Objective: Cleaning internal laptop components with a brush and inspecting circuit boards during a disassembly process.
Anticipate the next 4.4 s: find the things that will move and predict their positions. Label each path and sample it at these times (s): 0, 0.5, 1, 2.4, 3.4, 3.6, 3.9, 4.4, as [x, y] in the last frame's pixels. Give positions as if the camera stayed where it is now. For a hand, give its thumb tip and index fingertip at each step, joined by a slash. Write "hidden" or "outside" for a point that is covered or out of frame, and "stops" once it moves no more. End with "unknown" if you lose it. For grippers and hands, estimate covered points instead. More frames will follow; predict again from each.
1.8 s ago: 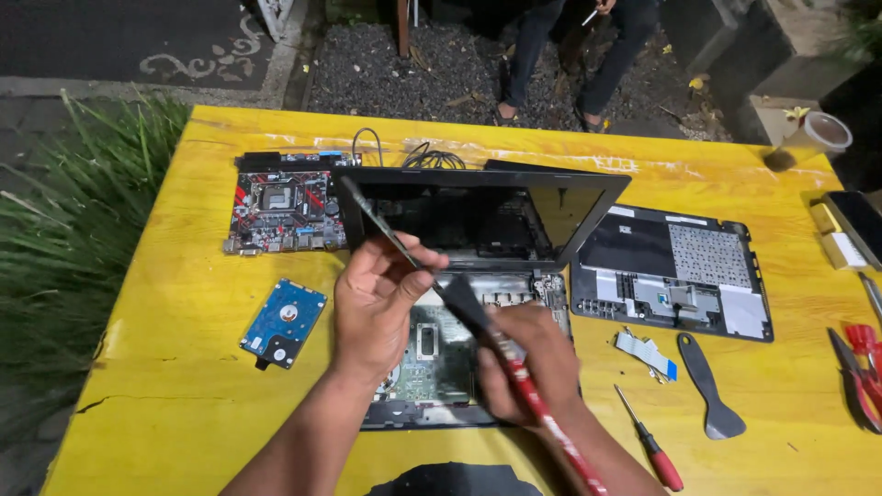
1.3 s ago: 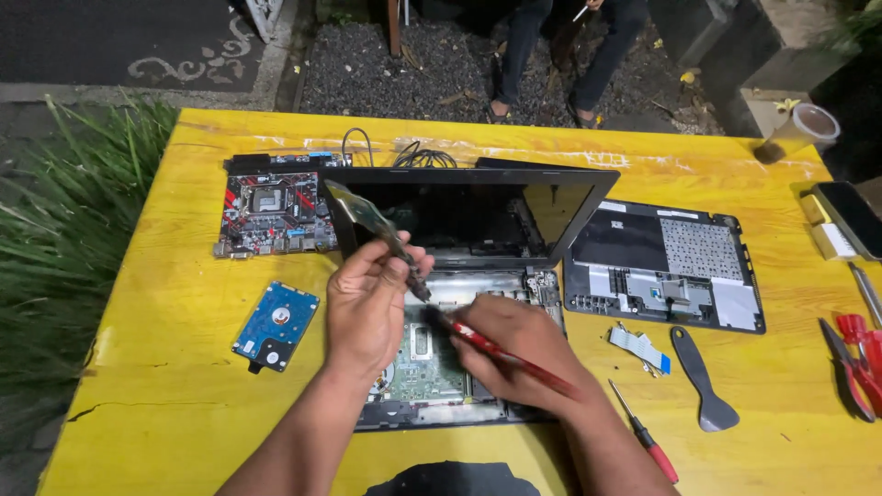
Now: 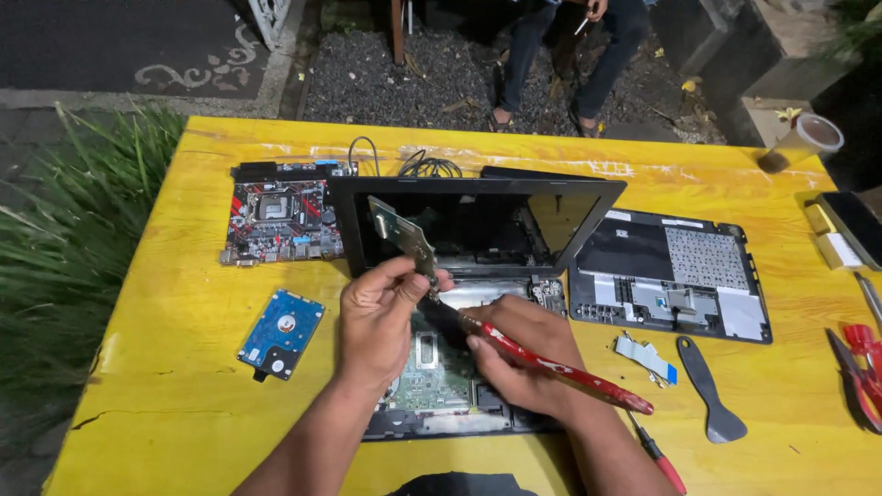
small green L-shaped circuit board: [411, 241] [414, 242] [420, 245] [408, 243] [410, 245] [393, 241] [391, 243] [382, 251]
red-handled paintbrush with black bristles: [524, 355] [513, 351] [523, 356] [528, 356] [499, 353] [537, 343] [556, 322] [568, 309]
left hand: [426, 280]/[431, 266] [427, 282]/[432, 269] [431, 284]/[431, 268] [420, 274]/[422, 262] [424, 279]/[430, 269] [412, 270]/[417, 256] [415, 273]/[410, 245] [413, 270]/[401, 256]
right hand: [474, 337]/[465, 326] [470, 338]/[464, 335] [475, 336]/[468, 321] [478, 339]/[470, 326] [460, 338]/[454, 339] [485, 325]/[478, 311] [507, 301]/[491, 264] [542, 292]/[497, 286]

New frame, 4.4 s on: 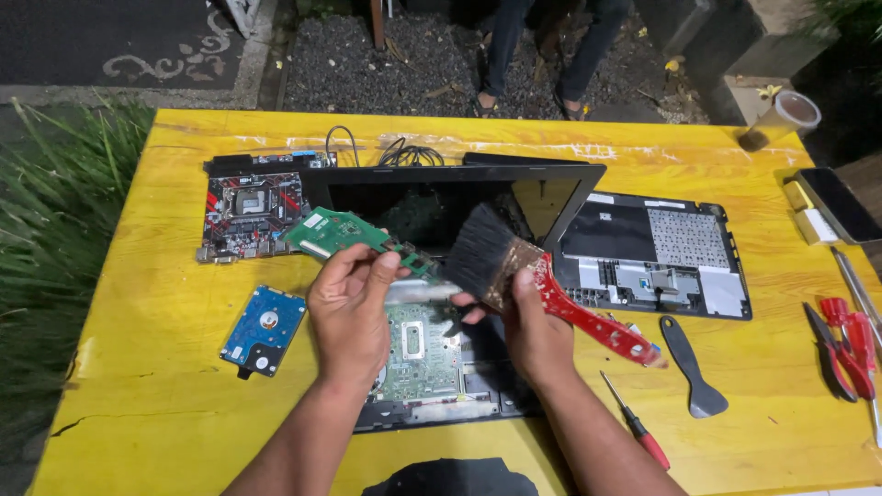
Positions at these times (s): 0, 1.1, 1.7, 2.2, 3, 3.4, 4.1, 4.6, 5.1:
small green L-shaped circuit board: [361, 241] [341, 256] [350, 257] [341, 240] [374, 235] [376, 231] [399, 236] [390, 228] [398, 235]
red-handled paintbrush with black bristles: [551, 293] [528, 306] [491, 326] [493, 335] [499, 345] [489, 355] [547, 318] [500, 340] [504, 345]
left hand: [394, 260]/[381, 246] [388, 268]/[392, 261] [388, 269]/[392, 273] [385, 262]/[380, 263] [391, 268]/[395, 275] [389, 267]/[394, 274] [396, 276]/[407, 276] [387, 270]/[396, 263] [392, 271]/[407, 277]
right hand: [525, 277]/[480, 272] [485, 285]/[482, 282] [460, 316]/[458, 290] [473, 346]/[471, 335] [467, 349]/[463, 350] [451, 348]/[467, 352] [491, 296]/[493, 324] [459, 335]/[470, 334] [451, 330]/[469, 362]

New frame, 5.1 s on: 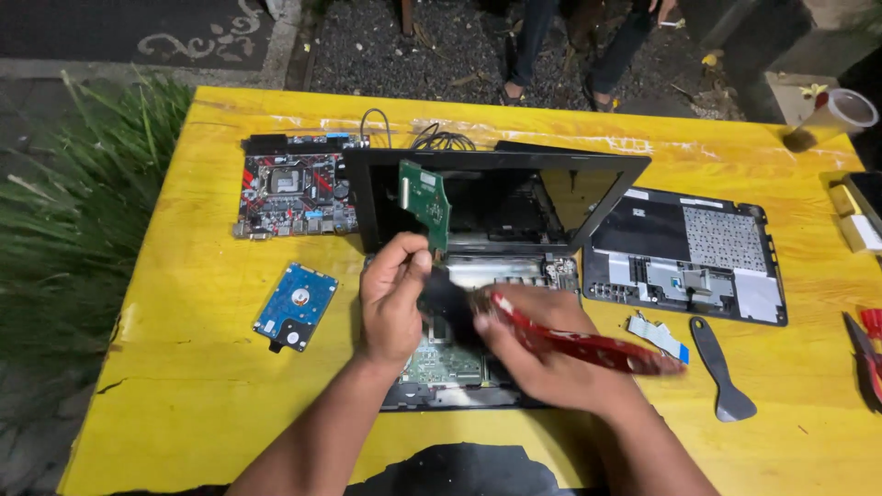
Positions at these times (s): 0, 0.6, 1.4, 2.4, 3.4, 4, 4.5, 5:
small green L-shaped circuit board: [434, 220] [436, 220] [477, 213] [489, 227] [417, 244] [389, 254] [397, 299] [449, 288]
red-handled paintbrush with black bristles: [537, 335] [544, 351] [571, 314] [615, 295] [591, 376] [588, 397] [582, 328] [619, 323]
left hand: [426, 255]/[440, 263] [424, 257]/[441, 266] [457, 289]/[474, 238] [464, 302]/[482, 245] [432, 281]/[437, 283] [421, 281]/[406, 282] [415, 291]/[430, 316] [395, 296]/[406, 270]
right hand: [485, 317]/[501, 350] [498, 338]/[493, 346] [507, 294]/[494, 271] [551, 276]/[541, 237] [531, 350]/[533, 300] [533, 365]/[520, 320] [513, 313]/[492, 310] [558, 302]/[539, 295]

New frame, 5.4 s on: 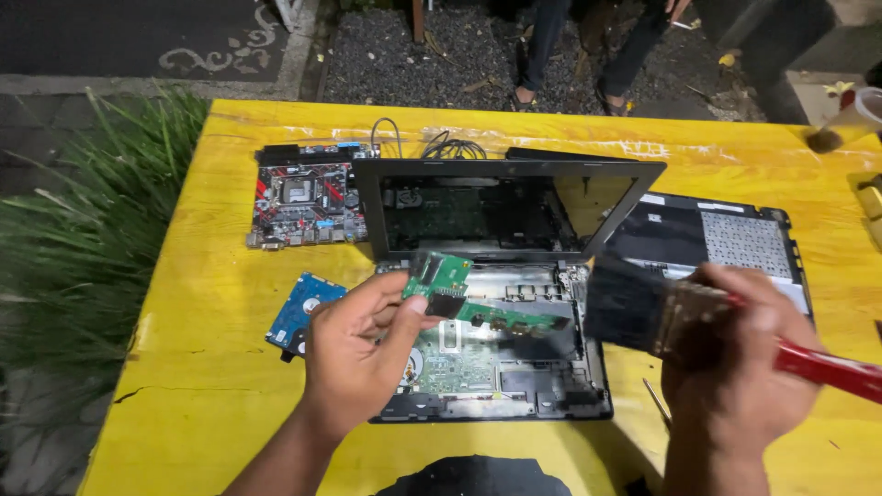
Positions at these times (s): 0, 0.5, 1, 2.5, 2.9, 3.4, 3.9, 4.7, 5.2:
small green L-shaped circuit board: [469, 309] [472, 312] [467, 309] [452, 317] [435, 289] [446, 285] stops
red-handled paintbrush with black bristles: [744, 338] [654, 330] [591, 352] [627, 417] [614, 362] [519, 401] [592, 354] [552, 480] hidden
left hand: [423, 311]/[414, 287] [444, 321]/[446, 295] [445, 329]/[454, 308] [394, 322]/[414, 314] [396, 311]/[392, 311] [413, 315]/[406, 306] [415, 321]/[409, 309] [408, 315]/[401, 302] [404, 314]/[390, 318]
right hand: [748, 311]/[707, 278] [564, 310]/[545, 285] [513, 308]/[507, 272] [599, 460]/[609, 386] [571, 347]/[599, 315] [485, 362]/[495, 333] [531, 327]/[552, 287] outside unknown

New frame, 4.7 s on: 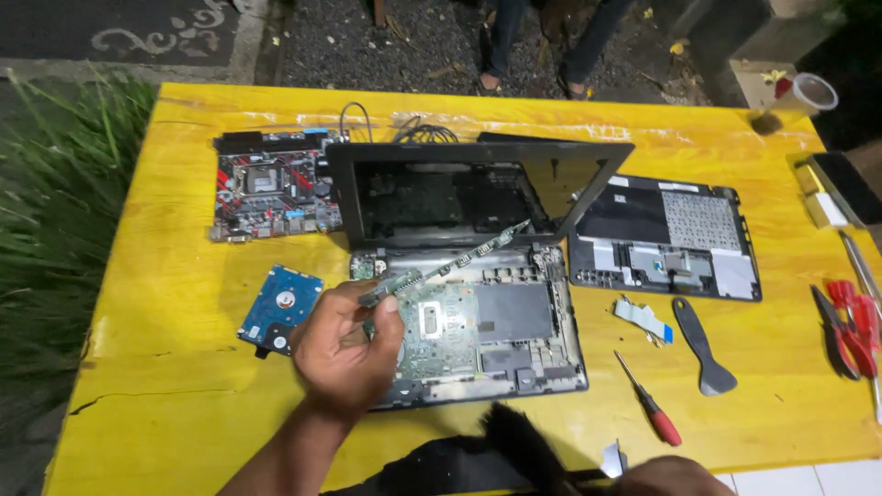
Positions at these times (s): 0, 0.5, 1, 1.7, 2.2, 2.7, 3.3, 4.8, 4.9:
small green L-shaped circuit board: [434, 271] [430, 271] [411, 262] [428, 277] [449, 276] [425, 288] [430, 270] [434, 279] [439, 274]
red-handled paintbrush with black bristles: [531, 455] hidden hidden [580, 299] [597, 286] [536, 350] [604, 291] [583, 321] [563, 338]
left hand: [388, 304]/[380, 292] [384, 304]/[369, 309] [375, 293]/[368, 297] [402, 301]/[397, 291] [408, 306]/[413, 301] [399, 300]/[402, 297] [390, 286]/[392, 289] [402, 280]/[404, 280] [401, 280]/[399, 283]

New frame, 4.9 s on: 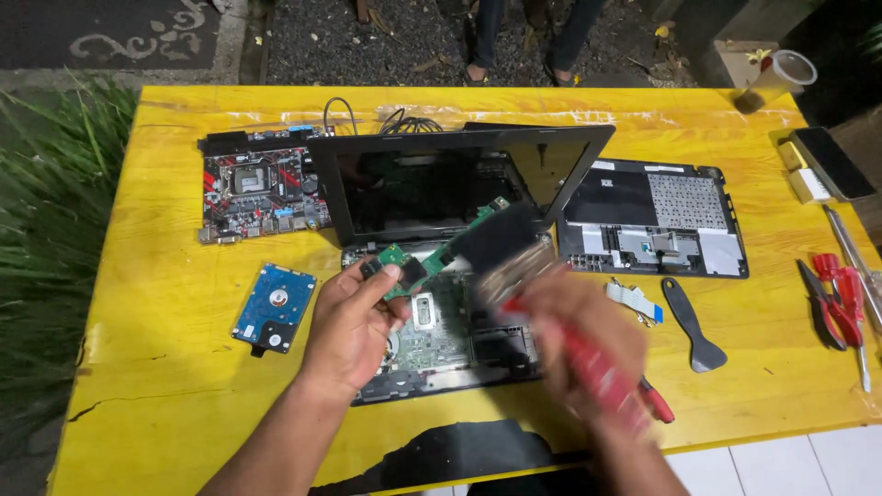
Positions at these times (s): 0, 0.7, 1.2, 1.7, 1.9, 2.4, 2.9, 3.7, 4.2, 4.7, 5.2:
small green L-shaped circuit board: [430, 262] [430, 263] [432, 264] [427, 275] [423, 265] [426, 267] [429, 278] [456, 329] [569, 305] [699, 271] [688, 265]
red-handled paintbrush with black bristles: [551, 317] [618, 282] [632, 314] [544, 340] [602, 277] [564, 446] [545, 430] [540, 422] stops
left hand: [393, 270]/[392, 273] [388, 269]/[391, 266] [384, 267]/[400, 245] [392, 270]/[399, 244] [386, 267]/[388, 240] [391, 270]/[390, 230] [399, 277]/[400, 236] [425, 311]/[437, 282] [432, 316]/[452, 260] [408, 311]/[429, 262] [323, 255]/[314, 221]
right hand: [534, 330]/[530, 312] [597, 265]/[594, 256] [622, 296]/[614, 291] [542, 326]/[539, 301] [559, 298]/[556, 283] [562, 473]/[535, 442] [606, 460]/[581, 398] [541, 399]/[557, 342] [615, 351]/[625, 324] [725, 316]/[742, 296] [693, 317]/[708, 301]

